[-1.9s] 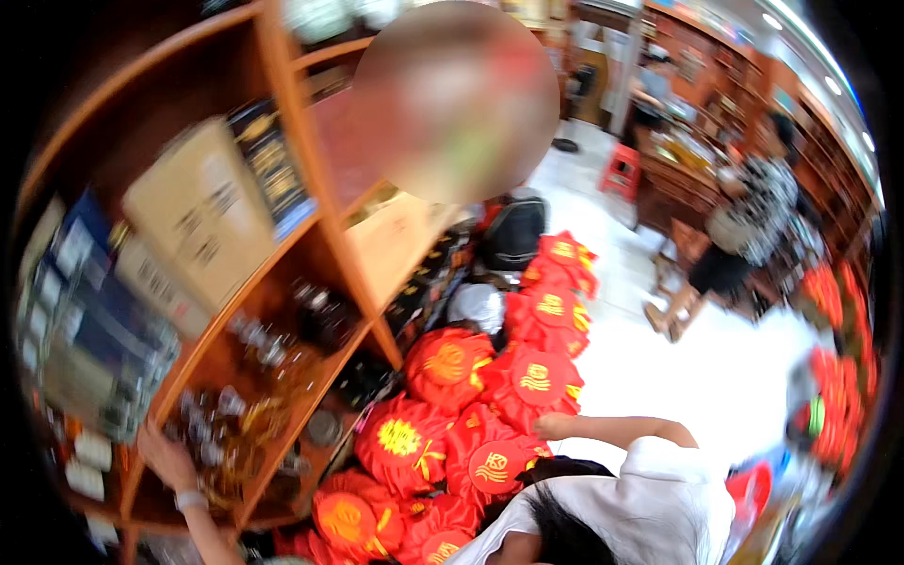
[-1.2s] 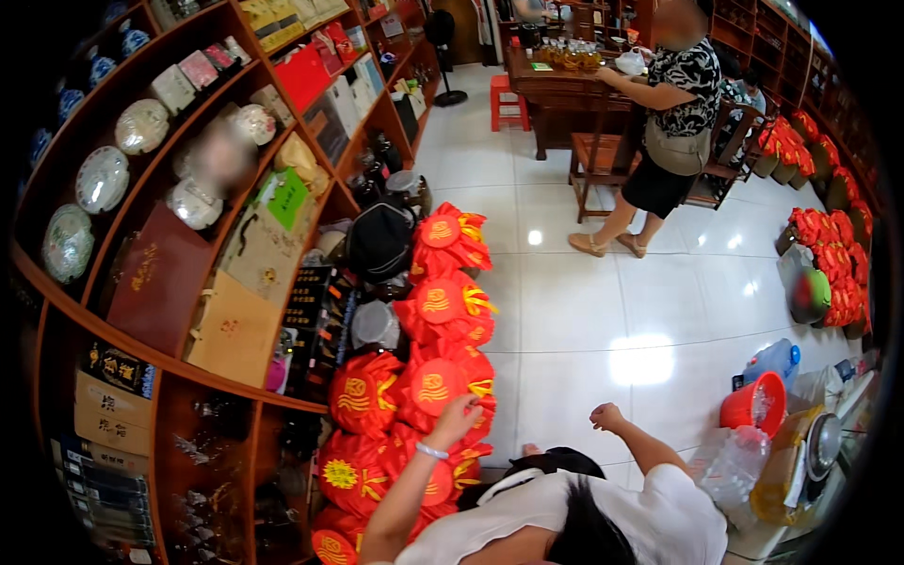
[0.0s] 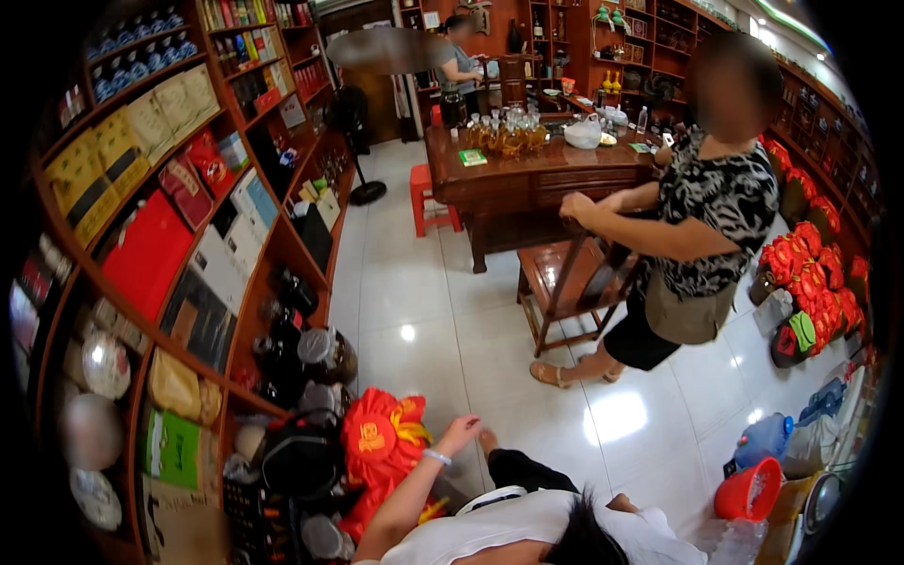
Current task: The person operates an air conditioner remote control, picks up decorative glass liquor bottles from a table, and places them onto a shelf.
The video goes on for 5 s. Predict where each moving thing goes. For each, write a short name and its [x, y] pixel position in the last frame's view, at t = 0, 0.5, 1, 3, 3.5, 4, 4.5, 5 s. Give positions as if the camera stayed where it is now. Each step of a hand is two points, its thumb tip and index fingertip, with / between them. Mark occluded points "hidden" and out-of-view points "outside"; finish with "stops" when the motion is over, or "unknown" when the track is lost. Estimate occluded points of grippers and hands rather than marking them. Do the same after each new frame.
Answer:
translucent white plastic bag: [582, 134] [582, 134] [582, 134] [590, 159] [586, 147] [583, 139] [562, 81] [482, 91]
left hand: [473, 427]/[473, 422] [348, 467]/[348, 471] [355, 281]/[357, 283] unknown
right hand: [600, 503]/[603, 505] [480, 293]/[482, 295] [511, 261]/[514, 264] [595, 150]/[603, 153] [595, 132]/[599, 135] [591, 113]/[592, 115] [568, 49]/[568, 51] [494, 48]/[484, 52]

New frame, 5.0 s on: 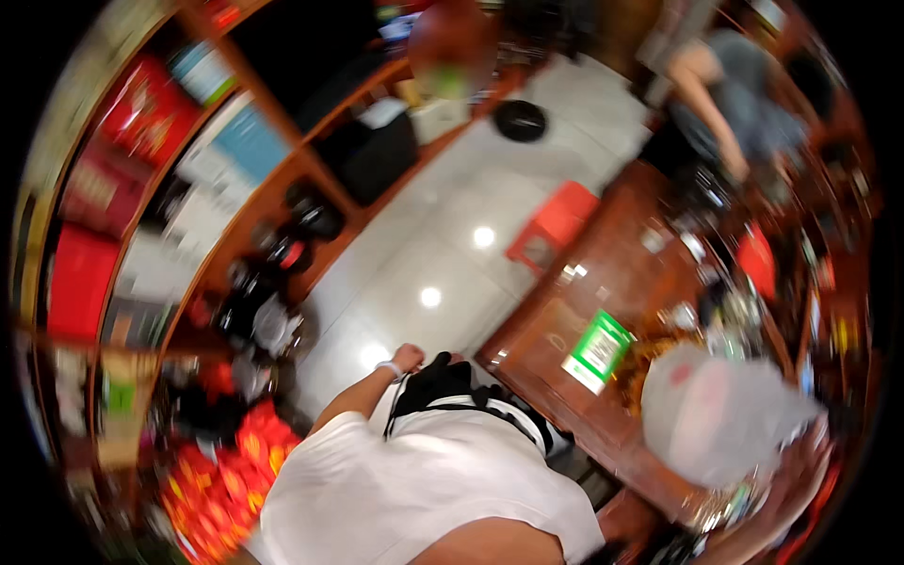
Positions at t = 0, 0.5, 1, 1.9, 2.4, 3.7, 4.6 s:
translucent white plastic bag: [718, 417] [420, 363] [341, 393] [213, 404] [196, 389] [256, 354] [195, 408]
left hand: [419, 357]/[421, 361] [358, 398]/[361, 401] [379, 490]/[385, 490] [365, 525]/[367, 523] [328, 490]/[330, 488] [205, 344]/[208, 345] [283, 464]/[286, 461]
right hand: [830, 454]/[827, 415] [631, 296]/[612, 293] [438, 284]/[439, 285] [238, 358]/[244, 356] [236, 359]/[239, 357] [318, 339]/[316, 335] [230, 368]/[232, 366]

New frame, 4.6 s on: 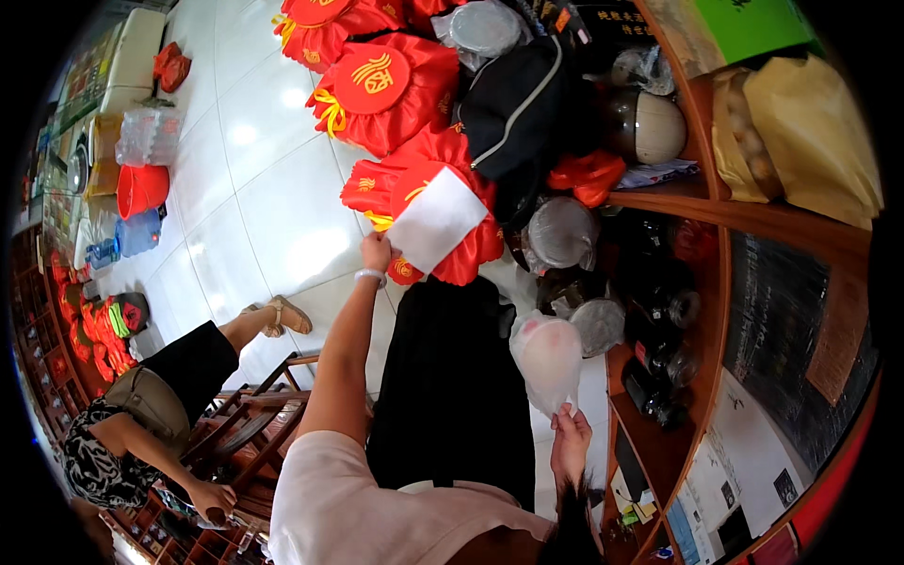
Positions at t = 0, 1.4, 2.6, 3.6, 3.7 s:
translucent white plastic bag: [547, 359] [425, 243] [398, 233] hidden hidden
white paper sheet: [436, 219] [453, 205] [453, 205] hidden hidden
left hand: [386, 237]/[390, 241] [387, 318]/[388, 315] [394, 404]/[398, 400] [575, 486]/[573, 484] [575, 488]/[573, 486]
right hand: [564, 409]/[563, 410] [430, 301]/[443, 291] [441, 263]/[439, 252] [407, 469]/[410, 464] [411, 479]/[413, 474]

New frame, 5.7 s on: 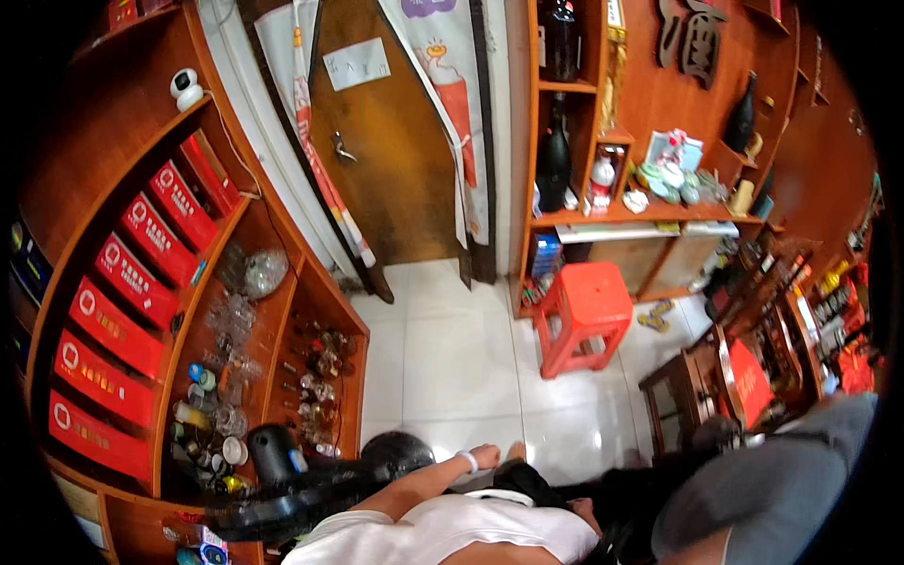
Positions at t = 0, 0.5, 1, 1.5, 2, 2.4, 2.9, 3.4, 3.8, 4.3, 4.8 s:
white air conditioner remote: hidden hidden [574, 207] [597, 233] [643, 227] [630, 226] [601, 197] [586, 185] [556, 148] [536, 136] [536, 131]
left hand: [498, 460]/[497, 459] [413, 412]/[411, 413] [503, 263]/[502, 267] [548, 248]/[550, 255] [649, 203]/[663, 222] [633, 207]/[646, 223] [597, 185]/[613, 195] [580, 175]/[595, 178] [547, 140]/[559, 137] [525, 131]/[538, 125] [524, 126]/[536, 121]
right hand: [574, 493]/[570, 495] [591, 314]/[592, 316] [578, 221]/[579, 223] [594, 245]/[589, 250] [619, 254]/[615, 254] [609, 258]/[604, 258] [590, 276]/[586, 278] [594, 314]/[591, 320] [587, 361]/[584, 368] [585, 433]/[580, 439] [580, 428]/[576, 433]

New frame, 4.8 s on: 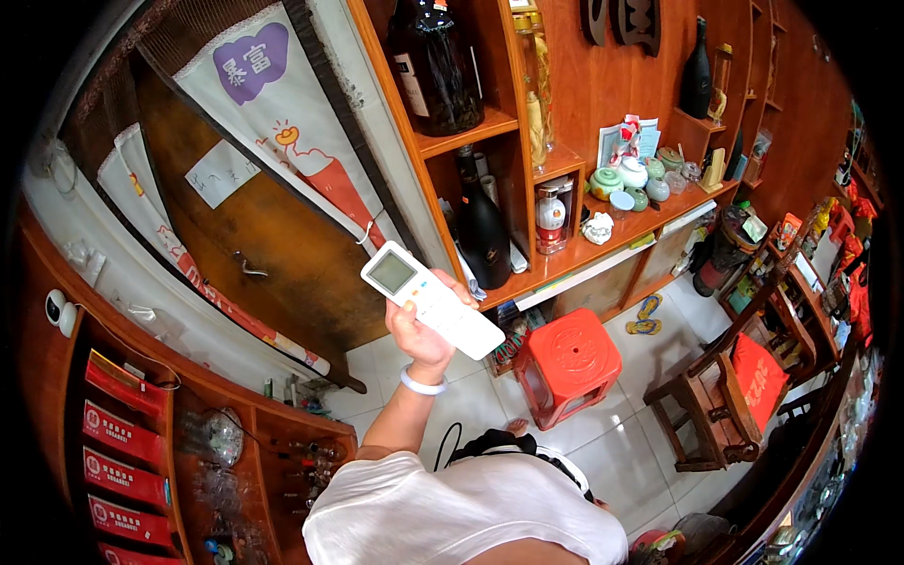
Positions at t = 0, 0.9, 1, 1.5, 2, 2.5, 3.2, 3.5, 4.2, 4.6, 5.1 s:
white air conditioner remote: [432, 299] [433, 287] [451, 301] [521, 397] [553, 352] [529, 260] hidden hidden hidden hidden hidden
left hand: [409, 304]/[429, 275] [411, 291]/[435, 261] [438, 293]/[464, 281] [526, 382]/[534, 390] [562, 345]/[562, 348] [567, 273]/[559, 273] [584, 276]/[577, 271] [585, 278]/[578, 274] [682, 395]/[680, 396] [736, 501]/[730, 496] outside
right hand: [588, 496]/[585, 502] [593, 496]/[589, 501] [590, 486]/[587, 492] [598, 482]/[595, 489] [583, 541]/[577, 543] [566, 541]/[559, 543] [530, 539]/[523, 539] [550, 541]/[543, 541] outside outside outside

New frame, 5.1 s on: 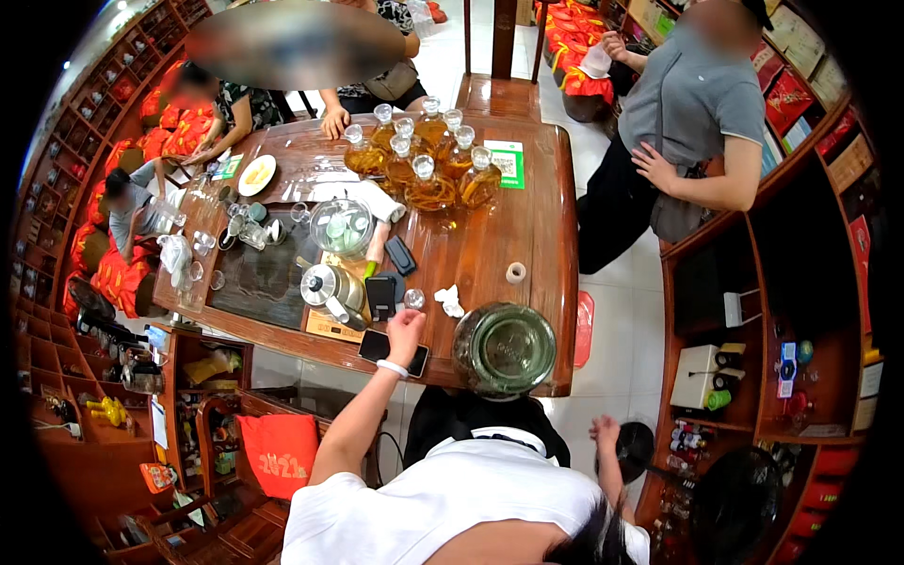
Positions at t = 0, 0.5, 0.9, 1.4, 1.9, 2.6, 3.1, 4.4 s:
glass bottle of amber liquor: [480, 181] [480, 181] [477, 192] [504, 212] [620, 349] [613, 464] [647, 458] [727, 249]
glass bottle of amber liquor: [429, 189] [429, 189] [429, 189] [429, 189] [434, 197] [473, 182] [705, 306] [717, 194]
left hand: [423, 317]/[421, 318] [410, 375]/[412, 378] [406, 369]/[408, 371] [418, 223]/[405, 215] [439, 193]/[428, 185] [476, 161]/[473, 157] [706, 284]/[700, 272] [715, 192]/[706, 187]
right hand: [594, 419]/[599, 415] [500, 216]/[505, 183] [472, 191]/[473, 172] [496, 202]/[502, 194] [635, 341]/[643, 339] [627, 455]/[629, 458] [654, 453]/[654, 459] [724, 247]/[727, 249]

